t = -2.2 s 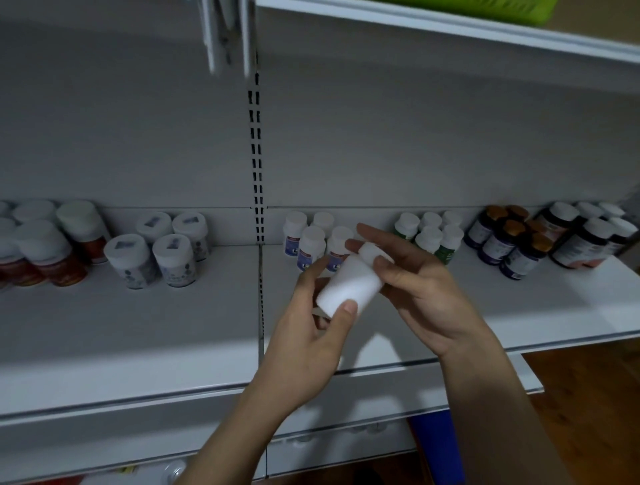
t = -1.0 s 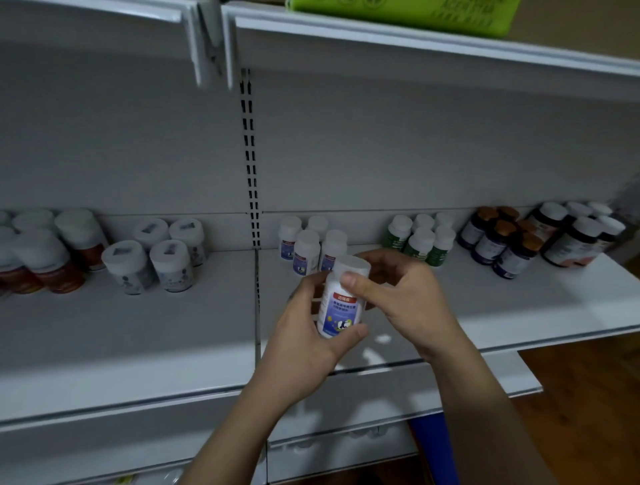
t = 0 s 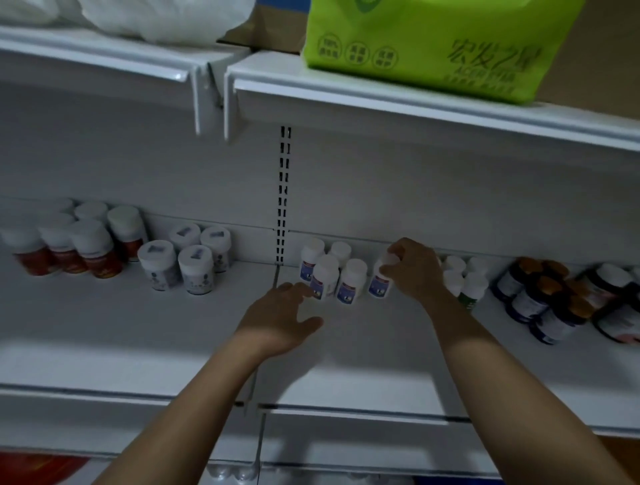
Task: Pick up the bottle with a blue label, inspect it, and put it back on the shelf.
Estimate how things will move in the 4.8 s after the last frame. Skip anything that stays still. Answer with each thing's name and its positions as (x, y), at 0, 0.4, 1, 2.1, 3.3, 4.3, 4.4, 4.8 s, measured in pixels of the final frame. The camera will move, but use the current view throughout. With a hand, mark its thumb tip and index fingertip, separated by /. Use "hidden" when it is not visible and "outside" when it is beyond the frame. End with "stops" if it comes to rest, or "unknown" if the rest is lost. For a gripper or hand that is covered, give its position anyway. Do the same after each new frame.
white bottle with blue label: (383, 276) (369, 267) (360, 255) stops
white bottle with blue label: (340, 252) (340, 252) (340, 252) (353, 263) (336, 335) (331, 329) stops
left hand: (322, 313)/(314, 287) (323, 304)/(314, 279) (316, 301)/(309, 271) (345, 297)/(333, 256) (364, 388)/(337, 298) (350, 386)/(328, 299) (351, 384)/(328, 298) (351, 373)/(330, 302)
right hand: (384, 269)/(389, 255) (370, 263)/(374, 255) (358, 240)/(358, 231) (374, 239)/(374, 232) (362, 311)/(351, 290) (360, 301)/(342, 276) (359, 303)/(342, 278) (335, 298)/(344, 278)

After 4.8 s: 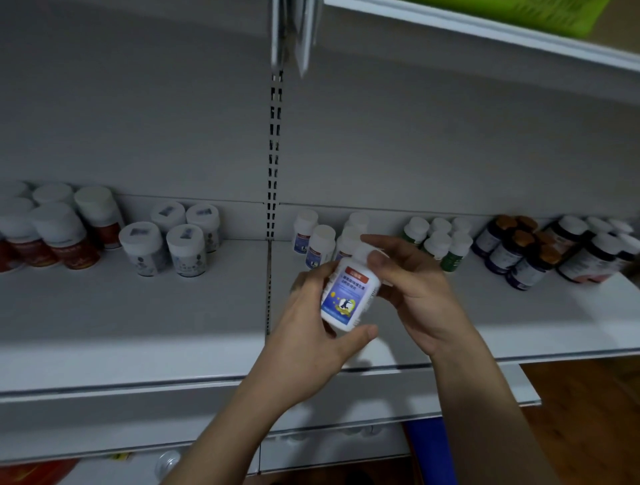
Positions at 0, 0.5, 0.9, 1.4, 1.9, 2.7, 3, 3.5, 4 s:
white bottle with blue label: (352, 288) (349, 279) (353, 276) (355, 283) (349, 277) (333, 269) (343, 206) (333, 218) (330, 223)
left hand: (376, 330)/(349, 266) (374, 321)/(348, 261) (374, 316)/(349, 258) (373, 319)/(352, 267) (359, 300)/(354, 268) (339, 296)/(328, 262) (313, 270)/(299, 248) (297, 267)/(284, 245) (290, 267)/(279, 246)
right hand: (357, 260)/(359, 241) (379, 251)/(356, 228) (374, 246)/(357, 234) (360, 258)/(359, 235) (370, 258)/(350, 244) (341, 259)/(345, 237) (348, 194)/(357, 183) (335, 213)/(340, 202) (329, 204)/(333, 206)

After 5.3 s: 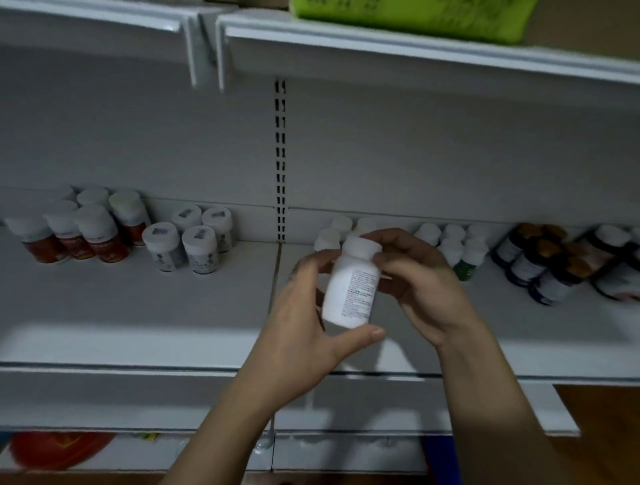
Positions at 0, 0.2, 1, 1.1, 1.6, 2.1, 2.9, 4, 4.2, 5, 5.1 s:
white bottle with blue label: (352, 283) (380, 297) (431, 348) (440, 354) (467, 373) (488, 377) (480, 374) (429, 368) (391, 350) (305, 218) (305, 219)
left hand: (384, 333)/(345, 257) (425, 361)/(373, 269) (482, 399)/(423, 320) (476, 407)/(431, 330) (515, 435)/(484, 354) (545, 444)/(487, 349) (514, 417)/(452, 355) (481, 402)/(426, 362) (413, 377)/(388, 342) (304, 268)/(281, 245) (299, 267)/(280, 246)
right hand: (371, 260)/(362, 243) (399, 269)/(384, 253) (461, 309)/(428, 286) (465, 321)/(444, 294) (493, 340)/(468, 303) (505, 345)/(482, 302) (545, 339)/(476, 326) (448, 329)/(441, 313) (403, 335)/(408, 317) (306, 203)/(315, 197) (306, 207)/(313, 201)

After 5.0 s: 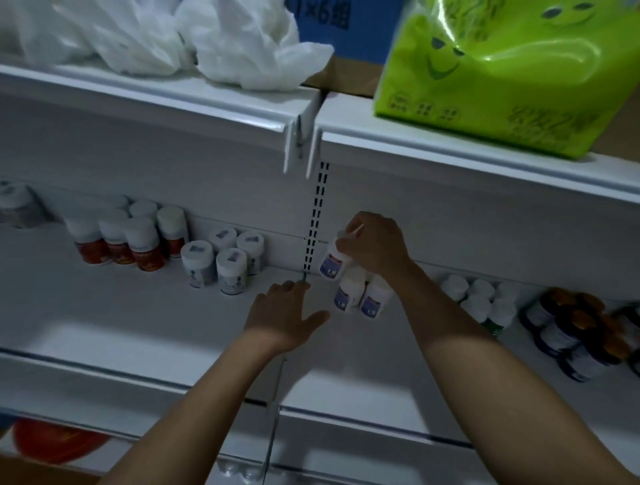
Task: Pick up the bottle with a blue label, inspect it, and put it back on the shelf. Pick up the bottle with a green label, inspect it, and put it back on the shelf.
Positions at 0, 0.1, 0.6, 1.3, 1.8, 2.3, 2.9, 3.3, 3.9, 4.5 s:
white bottle with blue label: (336, 256) (335, 256) (336, 274) (347, 265) stops
white bottle with green label: (499, 317) (499, 317) (499, 317) (499, 317) (496, 319) (507, 342) outside outside outside outside
left hand: (328, 306)/(308, 279) (324, 305)/(307, 280) (323, 307)/(315, 282) (453, 335)/(443, 304) (500, 349)/(479, 316) (531, 390)/(502, 348) outside outside outside outside
right hand: (339, 243)/(348, 238) (337, 245)/(345, 240) (338, 257)/(348, 257) (468, 333)/(473, 334) (506, 313)/(515, 304) (518, 337)/(523, 333) outside outside outside outside

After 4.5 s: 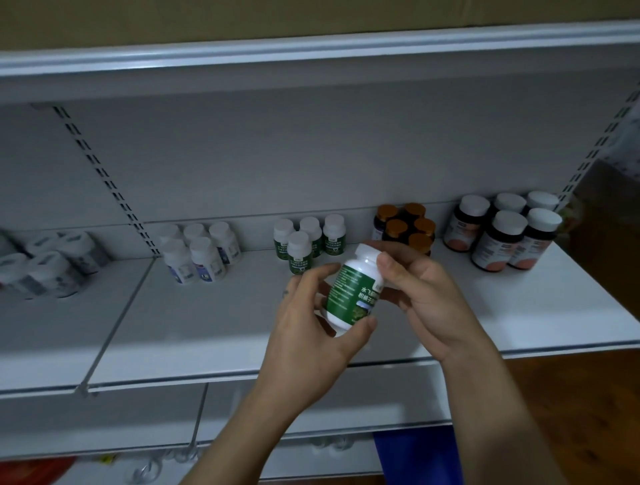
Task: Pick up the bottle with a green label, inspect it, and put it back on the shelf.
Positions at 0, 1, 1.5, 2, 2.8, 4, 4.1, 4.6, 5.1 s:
white bottle with green label: (355, 290) (383, 287) (376, 287) (358, 285) (336, 297) (268, 291) (267, 291) (316, 253) (301, 251)
left hand: (377, 321)/(348, 268) (398, 325)/(378, 271) (394, 338)/(368, 276) (353, 315)/(353, 272) (352, 324)/(338, 286) (283, 322)/(274, 278) (282, 320)/(276, 277) (264, 291)/(259, 264) (256, 290)/(250, 265)
right hand: (377, 256)/(362, 246) (423, 251)/(393, 239) (398, 258)/(388, 232) (385, 259)/(368, 240) (355, 268)/(349, 249) (263, 286)/(272, 263) (262, 287)/(272, 270) (317, 248)/(332, 234) (293, 242)/(304, 229)

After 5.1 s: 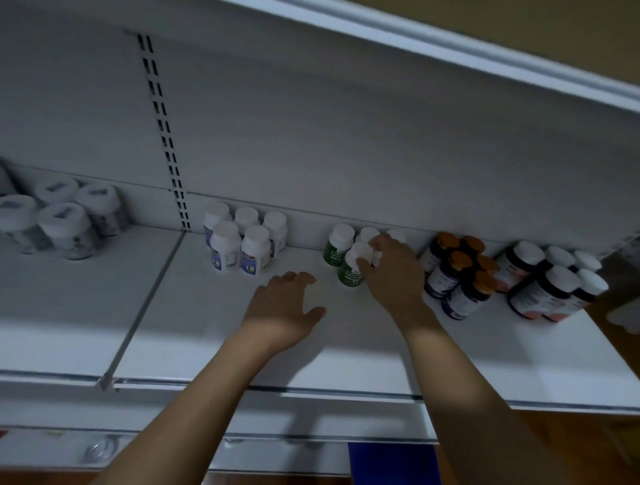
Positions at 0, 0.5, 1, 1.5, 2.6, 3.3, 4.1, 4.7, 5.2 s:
white bottle with green label: (355, 264) (353, 283) (398, 339) (395, 348) (347, 329) (343, 328) (343, 316) (338, 319) (333, 314)
left hand: (324, 302)/(314, 271) (325, 308)/(314, 270) (415, 402)/(410, 308) (415, 421)/(410, 324) (356, 375)/(345, 312) (363, 375)/(340, 308) (368, 386)/(338, 306) (349, 372)/(339, 309) (345, 362)/(331, 305)
right hand: (362, 255)/(372, 243) (355, 272)/(373, 265) (427, 318)/(416, 297) (422, 330)/(408, 306) (374, 313)/(353, 280) (370, 321)/(358, 284) (350, 296)/(348, 268) (342, 299)/(344, 265) (336, 315)/(330, 288)

